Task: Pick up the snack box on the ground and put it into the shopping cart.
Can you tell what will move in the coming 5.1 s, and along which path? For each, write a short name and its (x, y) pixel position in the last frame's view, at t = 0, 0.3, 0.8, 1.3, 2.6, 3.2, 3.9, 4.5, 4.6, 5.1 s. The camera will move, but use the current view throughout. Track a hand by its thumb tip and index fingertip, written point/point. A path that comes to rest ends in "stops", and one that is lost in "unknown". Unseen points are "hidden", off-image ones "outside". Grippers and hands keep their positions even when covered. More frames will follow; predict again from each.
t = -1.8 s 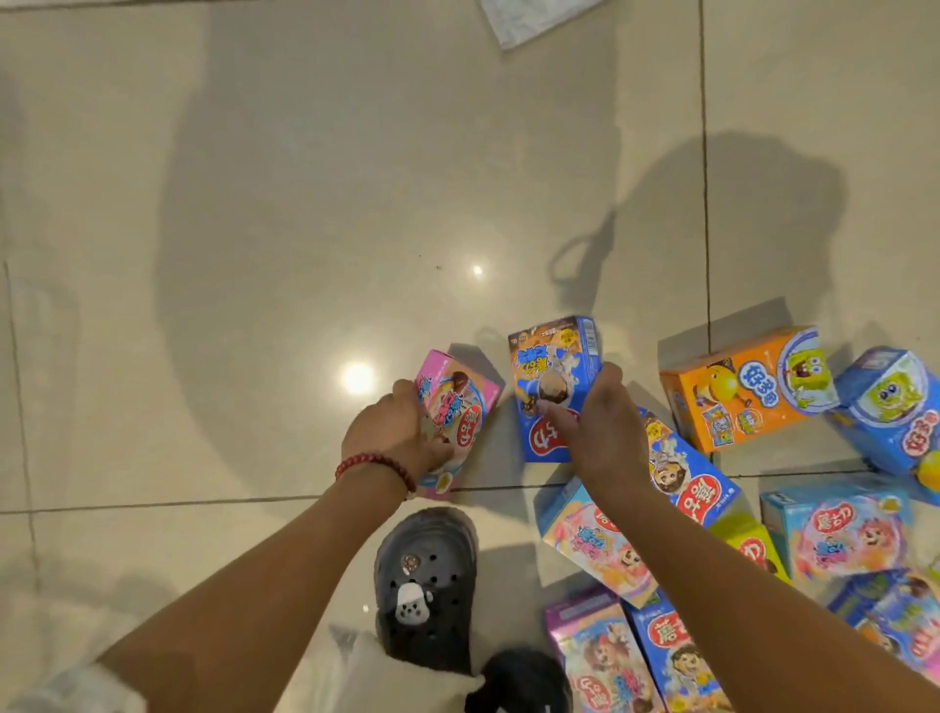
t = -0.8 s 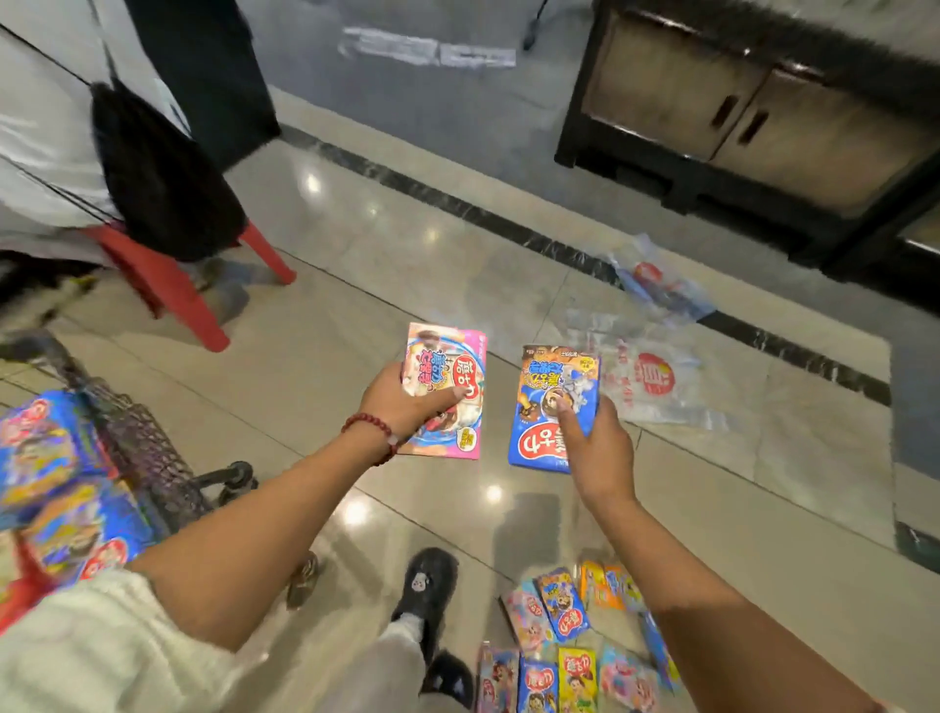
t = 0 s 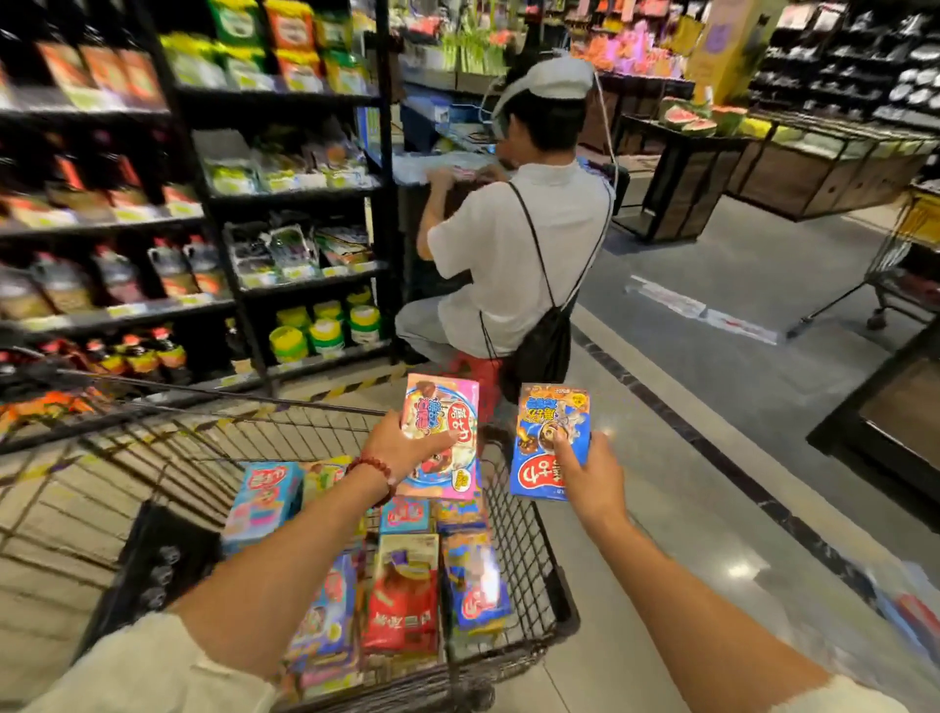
pink snack box: (439, 435) (280, 438) (236, 473) (265, 493) stops
dark blue snack box: (551, 440) (382, 421) (320, 443) (323, 469) stops
left hand: (455, 436)/(441, 431) (290, 438)/(283, 434) (248, 465)/(240, 466) (278, 490)/(266, 489) (436, 503)/(440, 455) outside outside outside outside outside
right hand: (556, 432)/(568, 441) (395, 414)/(414, 424) (336, 441)/(354, 444) (325, 465)/(357, 471) (479, 557)/(513, 549) outside outside outside outside unknown

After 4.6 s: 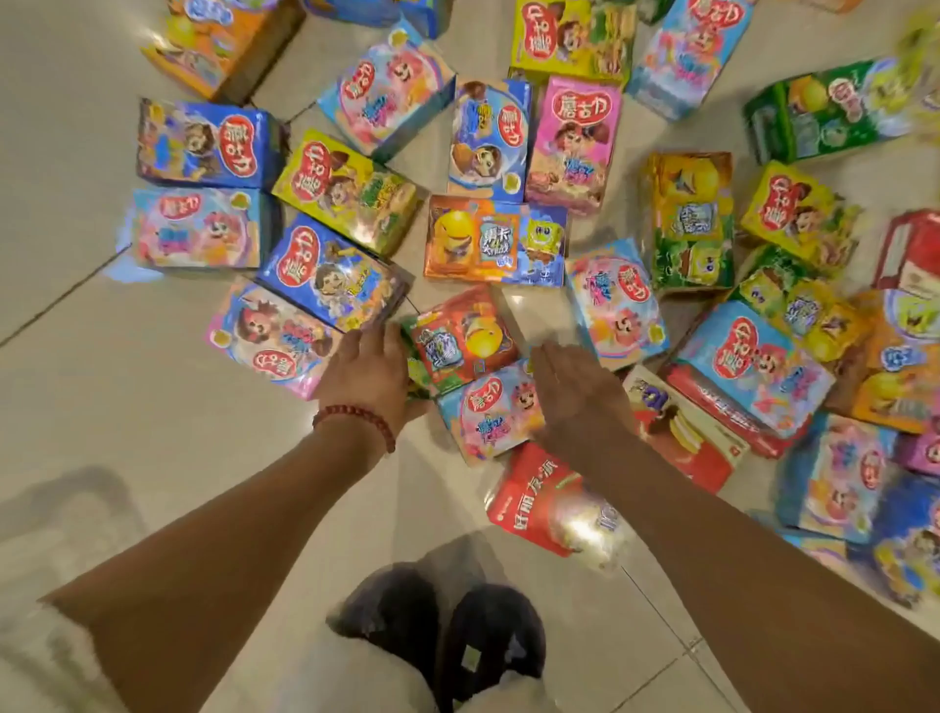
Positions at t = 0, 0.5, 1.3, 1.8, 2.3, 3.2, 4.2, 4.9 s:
red and green snack box: (458, 343) (447, 351) (386, 395) hidden hidden hidden hidden hidden
light blue and pink snack box: (495, 410) (504, 408) (524, 404) hidden hidden hidden hidden hidden
left hand: (433, 397)/(386, 314) (443, 401)/(392, 333) (408, 448)/(334, 401) unknown

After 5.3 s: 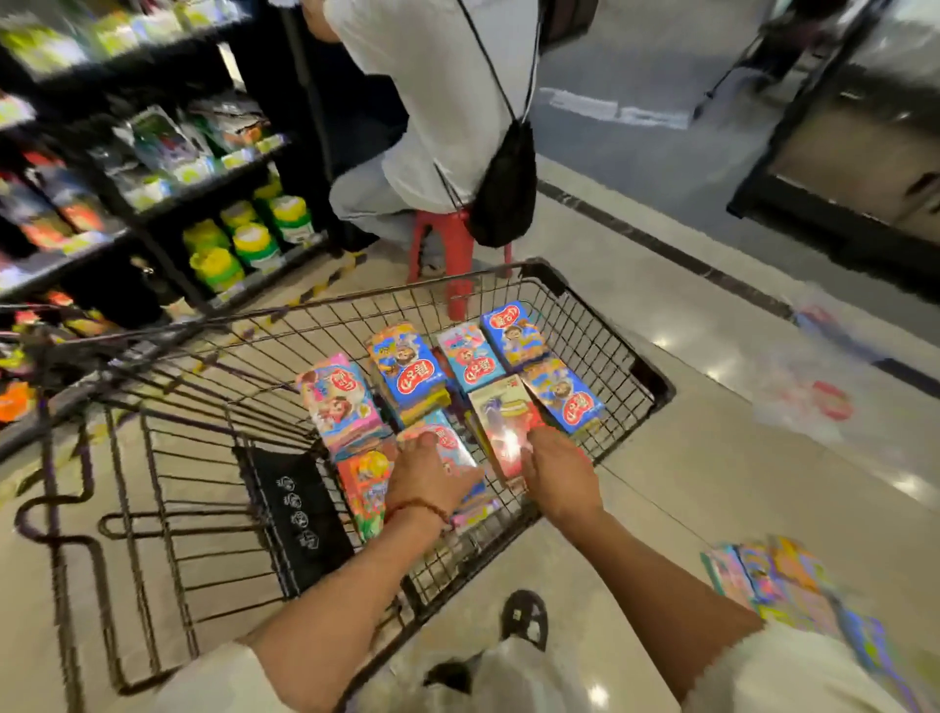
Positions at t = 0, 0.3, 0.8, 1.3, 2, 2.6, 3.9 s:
black wire shopping cart: (360, 448) (360, 448) (391, 446) (463, 432) (616, 385) (689, 347) (817, 324)
left hand: (482, 466)/(435, 438) (547, 513)/(527, 482) (540, 529)/(549, 502) (617, 534)/(627, 512) (769, 493)/(766, 487) (816, 443)/(817, 439) outside
right hand: (524, 449)/(528, 447) (548, 519)/(549, 494) (591, 522)/(576, 504) (656, 546)/(653, 509) (781, 526)/(806, 480) (842, 455)/(864, 432) outside

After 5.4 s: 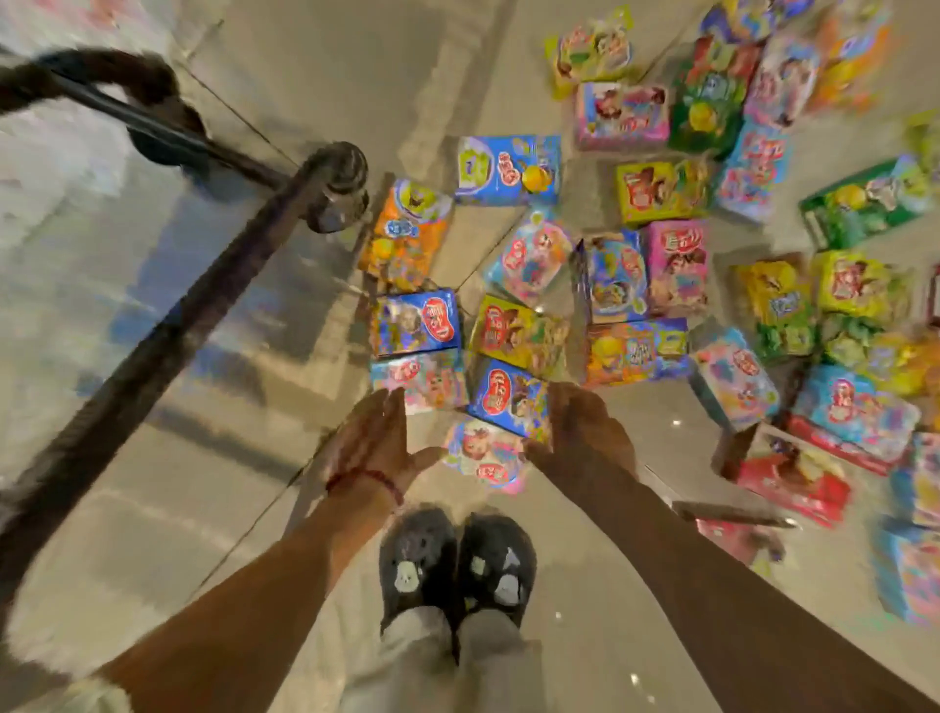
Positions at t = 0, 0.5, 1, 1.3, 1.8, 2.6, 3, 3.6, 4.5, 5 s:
light blue and pink snack box: (420, 381) (425, 382) (418, 403) (415, 425) hidden hidden hidden hidden hidden hidden
left hand: (444, 438)/(392, 376) (433, 404)/(390, 357) (424, 421)/(387, 403) (435, 439)/(396, 435) unknown
right hand: (525, 431)/(548, 375) (505, 441)/(541, 390) (511, 433)/(539, 403) (544, 409)/(569, 388) unknown

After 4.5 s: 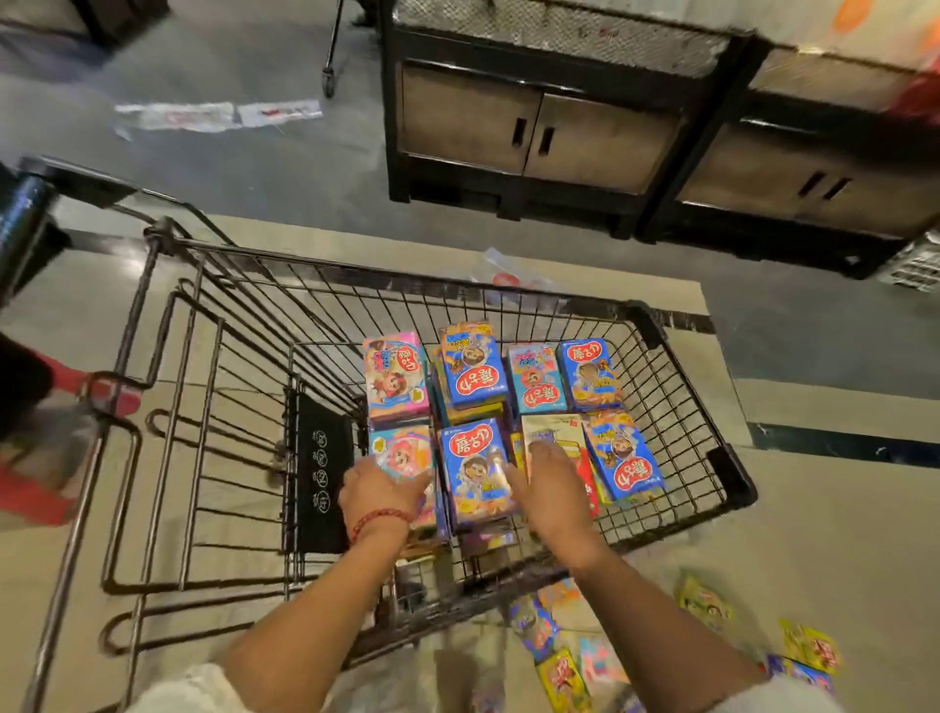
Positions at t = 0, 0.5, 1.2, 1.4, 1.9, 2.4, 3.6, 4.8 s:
pink snack box: outside outside outside outside outside outside outside (589, 392)
yellow snack box: (564, 681) (564, 681) (564, 681) (564, 681) (564, 681) (558, 683) outside (684, 390)
left hand: (430, 471)/(382, 472) (633, 629)/(551, 564) outside/(525, 684) outside/(515, 678) outside/(476, 674) outside outside/(608, 706) (623, 401)/(574, 383)
right hand: (503, 458)/(530, 446) (671, 651)/(693, 612) outside/(621, 697) outside outside/(584, 703) outside/(585, 696) outside (666, 402)/(695, 390)

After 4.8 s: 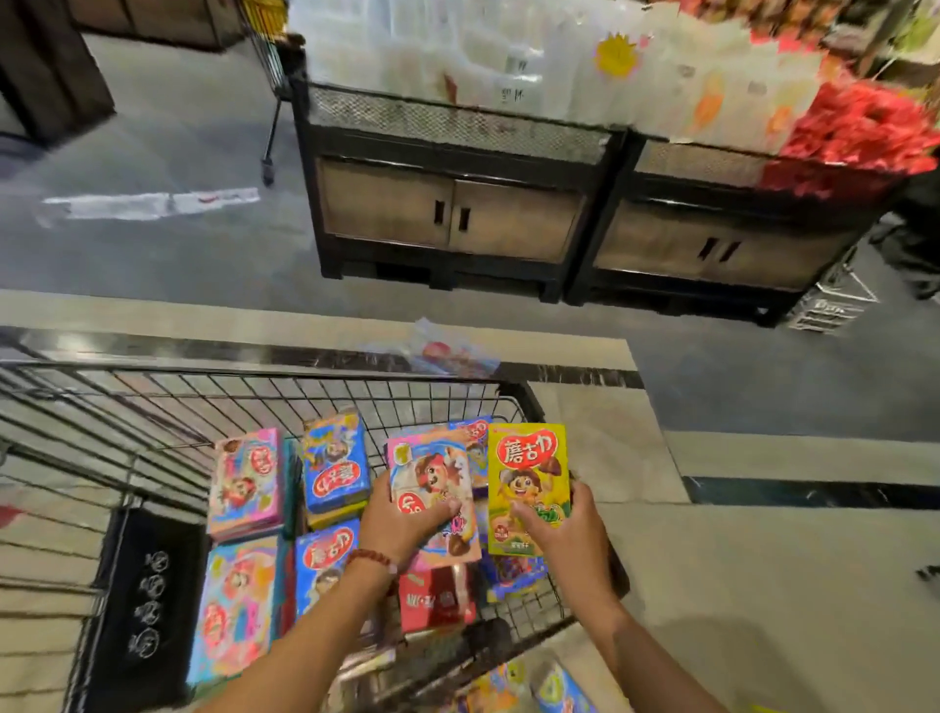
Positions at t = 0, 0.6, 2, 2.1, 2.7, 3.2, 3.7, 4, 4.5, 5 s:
pink snack box: (433, 495) (422, 452) (420, 454) (420, 454) (420, 454) hidden hidden hidden hidden hidden
yellow snack box: (529, 487) (481, 438) (478, 440) (478, 440) (478, 440) hidden hidden hidden hidden hidden
orange snack box: (492, 691) (492, 691) (492, 691) (492, 691) (492, 691) (492, 691) (492, 691) (492, 684) (496, 700) outside
left hand: (460, 507)/(425, 483) (436, 457)/(416, 450) (517, 482)/(492, 419) (558, 504)/(540, 440) outside outside outside/(461, 689) outside/(459, 700) outside/(449, 711) outside
right hand: (509, 503)/(546, 484) (473, 448)/(497, 445) (569, 502)/(583, 469) (602, 556)/(616, 509) outside outside outside/(521, 671) (498, 707)/(509, 651) outside/(516, 674) outside

